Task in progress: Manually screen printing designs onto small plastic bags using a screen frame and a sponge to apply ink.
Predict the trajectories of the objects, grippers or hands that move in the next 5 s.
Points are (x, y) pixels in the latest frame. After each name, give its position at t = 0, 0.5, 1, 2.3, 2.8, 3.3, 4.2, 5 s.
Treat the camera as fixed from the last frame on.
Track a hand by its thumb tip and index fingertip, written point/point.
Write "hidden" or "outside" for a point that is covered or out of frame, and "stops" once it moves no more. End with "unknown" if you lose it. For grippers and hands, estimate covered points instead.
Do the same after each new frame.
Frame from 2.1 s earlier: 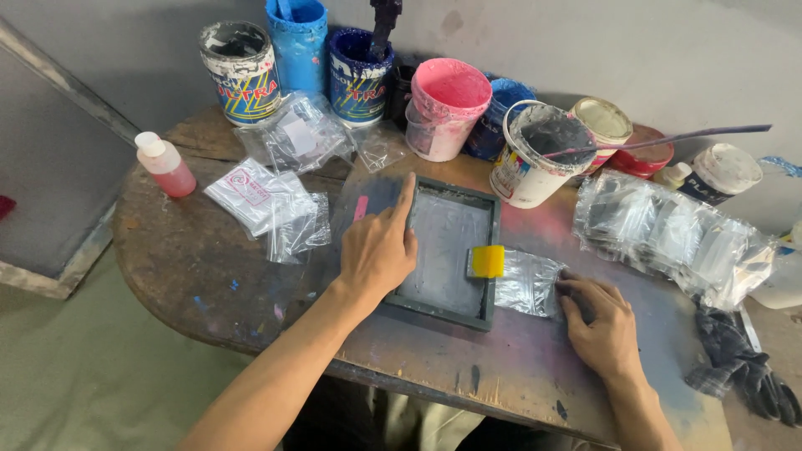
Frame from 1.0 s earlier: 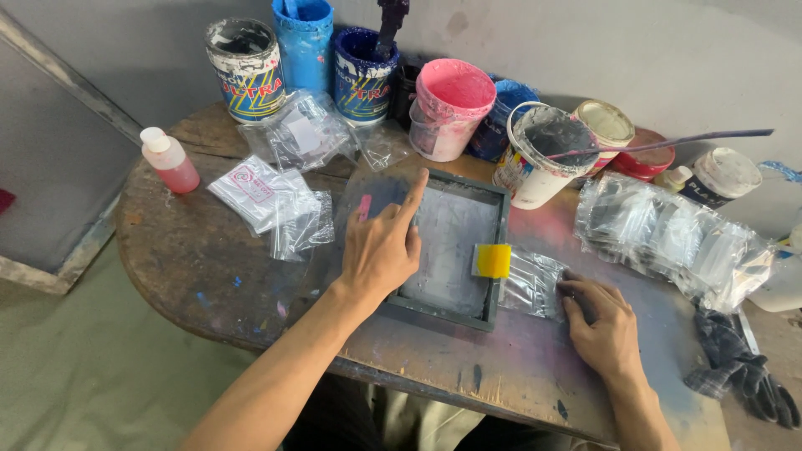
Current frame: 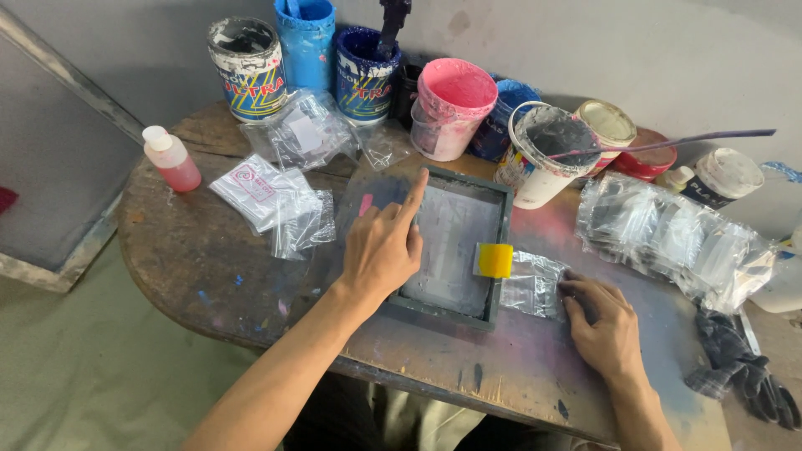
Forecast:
small dark screen printing frame: (455, 248) (453, 248) (413, 208) (394, 238) (402, 245) stops
yellow squeegee: (494, 261) (493, 259) (459, 213) (435, 242) (442, 251) (445, 254) (445, 258) (431, 240)
left hand: (412, 227)/(423, 173) (409, 225)/(410, 196) (367, 184)/(366, 158) (352, 215)/(347, 191) (363, 220)/(358, 198) (366, 225)/(362, 200) (365, 228)/(361, 204) (362, 228)/(365, 208)
right hand: (569, 301)/(561, 285) (569, 302)/(561, 284) (571, 301)/(563, 285) (570, 302)/(563, 286) (571, 303)/(564, 286) (569, 302)/(563, 286) (574, 299)/(569, 281) (437, 238)/(451, 240)

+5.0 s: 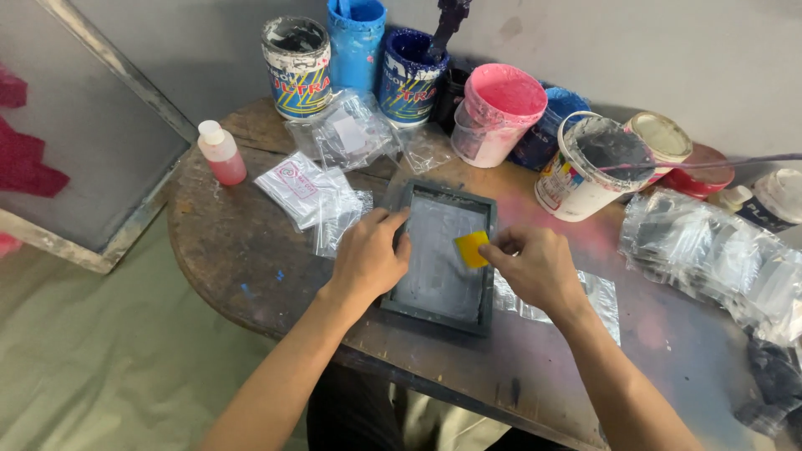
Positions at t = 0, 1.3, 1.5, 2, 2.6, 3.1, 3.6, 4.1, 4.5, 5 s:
yellow squeegee: (472, 249) (452, 230) (454, 229) (439, 275) (435, 229) (448, 256) (448, 277) (444, 221) (435, 306) (429, 232)
right hand: (480, 248)/(493, 251) (463, 226)/(462, 219) (459, 232)/(458, 223) (453, 272)/(444, 284) (441, 226)/(440, 230) (451, 257)/(452, 257) (460, 281)/(454, 281) (453, 224)/(451, 223) (446, 307)/(442, 311) (436, 231)/(433, 234)

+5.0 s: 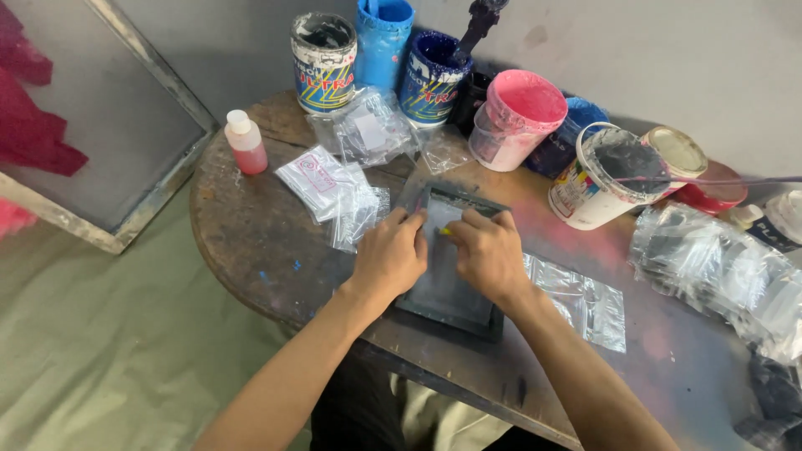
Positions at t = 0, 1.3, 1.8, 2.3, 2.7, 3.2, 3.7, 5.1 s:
yellow squeegee: (445, 232) (472, 243) (442, 282) (457, 199) (438, 244) (469, 226) (449, 283) (449, 243)
right hand: (453, 232)/(449, 234) (477, 246)/(479, 246) (452, 282)/(448, 287) (463, 202)/(464, 200) (446, 242)/(440, 245) (474, 230)/(476, 228) (477, 288)/(453, 284) (455, 249)/(454, 249)

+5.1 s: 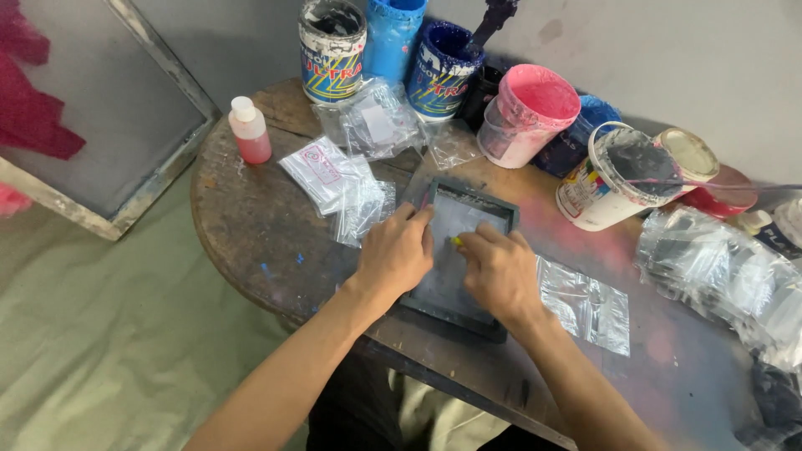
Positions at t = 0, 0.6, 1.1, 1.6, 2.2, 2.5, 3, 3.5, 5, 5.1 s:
small dark screen printing frame: (460, 258) (464, 260) (465, 246) (461, 235) (467, 212) (527, 250) (664, 362) (713, 411) (707, 413) (707, 413)
yellow squeegee: (456, 241) (506, 259) (510, 249) (509, 233) (522, 212) (588, 254) (723, 376) (769, 427) (771, 433) (771, 433)
left hand: (422, 227)/(430, 211) (430, 231)/(432, 215) (429, 216)/(428, 193) (424, 207)/(422, 189) (426, 187)/(426, 170) (484, 211)/(486, 192) (622, 320)/(619, 299) (669, 381)/(677, 364) (437, 211)/(439, 205) (441, 215)/(442, 208)
right hand: (462, 247)/(461, 247) (512, 251)/(518, 249) (620, 282)/(618, 263) (607, 332)/(628, 281) (626, 331)/(638, 280) (659, 332)/(648, 318) (739, 409)/(721, 403) (773, 450)/outside (619, 303)/(615, 292) (617, 302)/(615, 296)

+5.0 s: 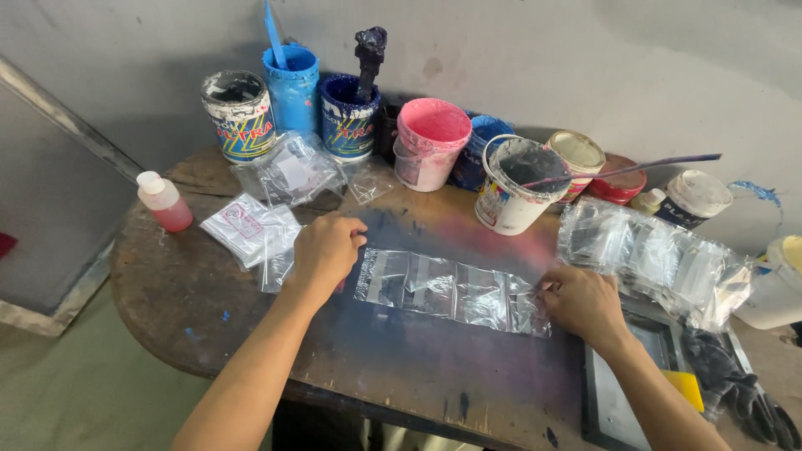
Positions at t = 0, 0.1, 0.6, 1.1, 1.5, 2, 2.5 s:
strip of clear plastic bags: (452, 291) (453, 291) (465, 284) (471, 273) (476, 268) (666, 272) (706, 271)
left hand: (358, 239)/(360, 233) (362, 242)/(363, 236) (385, 236)/(381, 237) (434, 215)/(433, 216) (418, 206)/(419, 206) (540, 223)/(546, 227) (605, 231)/(618, 210)
right hand: (542, 294)/(539, 284) (542, 293)/(541, 288) (564, 286)/(563, 275) (544, 287)/(542, 270) (540, 290)/(542, 283) (741, 277)/(755, 265) (764, 292)/(768, 279)

